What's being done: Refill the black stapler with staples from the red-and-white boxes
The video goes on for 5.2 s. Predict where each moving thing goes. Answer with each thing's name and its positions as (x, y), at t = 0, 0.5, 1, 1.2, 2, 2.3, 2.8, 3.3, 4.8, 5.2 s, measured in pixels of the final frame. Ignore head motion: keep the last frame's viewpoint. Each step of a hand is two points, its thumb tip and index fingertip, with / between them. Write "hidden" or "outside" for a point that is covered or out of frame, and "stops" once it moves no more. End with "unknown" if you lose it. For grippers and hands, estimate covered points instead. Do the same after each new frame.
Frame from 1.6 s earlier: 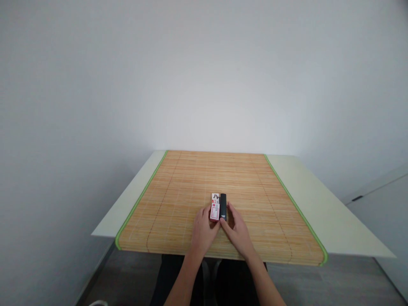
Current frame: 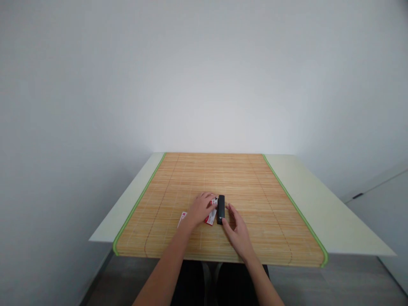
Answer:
red-and-white staple box with sliding tray: (211, 217) (211, 217) (211, 219) (216, 225) (217, 224) (217, 224) (216, 225) (221, 225) stops
small red-and-white box with a dark picture: (215, 201) (211, 191) stops
left hand: (216, 204)/(218, 195) (207, 197)/(207, 188) (212, 225)/(216, 213) (216, 230)/(221, 219) (222, 225)/(218, 208) (222, 226)/(218, 209) (217, 231)/(215, 215) (216, 231)/(217, 221) (215, 231)/(213, 214) (217, 226)/(216, 210)
right hand: (225, 220)/(230, 205) (223, 220)/(229, 204) (219, 212)/(223, 204) (224, 211)/(220, 205) (216, 205)/(216, 201) (247, 202)/(244, 196) (257, 207)/(256, 197) (229, 230)/(229, 227) (228, 222)/(227, 211) (218, 212)/(217, 207)

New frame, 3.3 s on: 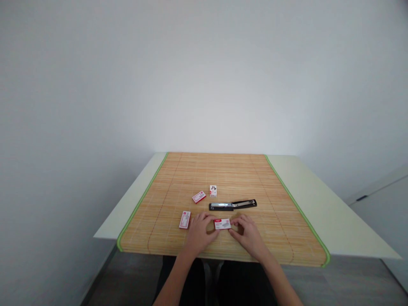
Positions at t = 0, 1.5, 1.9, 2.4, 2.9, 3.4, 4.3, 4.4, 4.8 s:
left hand: (218, 230)/(219, 220) (217, 230)/(215, 213) (219, 225)/(218, 209) (219, 225)/(218, 209) (219, 225)/(218, 209) (218, 225)/(218, 209) (215, 231)/(216, 223) stops
right hand: (231, 230)/(231, 227) (230, 221)/(229, 211) (219, 211)/(219, 206) (220, 207)/(219, 207) (221, 206)/(219, 204) (215, 204)/(215, 204) (219, 226)/(217, 227) stops

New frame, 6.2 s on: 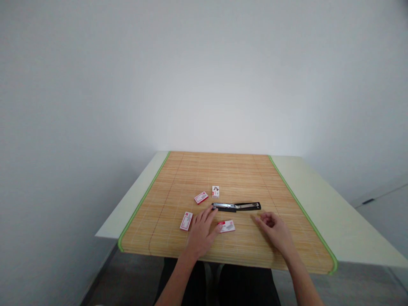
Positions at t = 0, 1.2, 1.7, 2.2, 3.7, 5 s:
black stapler: (235, 207) (226, 207) (232, 206) (233, 205) (215, 207) (189, 202)
red-and-white staple box with sliding tray: (226, 226) (227, 227) (206, 219) (205, 225) (184, 206) (182, 205)
small red-and-white box with a dark picture: (215, 191) (215, 191) (215, 191) (216, 190) (186, 189) (189, 188)
left hand: (220, 227)/(219, 211) (228, 238)/(230, 222) (206, 221)/(202, 202) (218, 214)/(219, 191) (188, 206)/(186, 194) (183, 202)/(185, 192)
right hand: (257, 220)/(259, 216) (228, 208)/(225, 201) (233, 209)/(231, 201) (233, 209)/(232, 201) (218, 222)/(220, 200) (192, 219)/(196, 197)

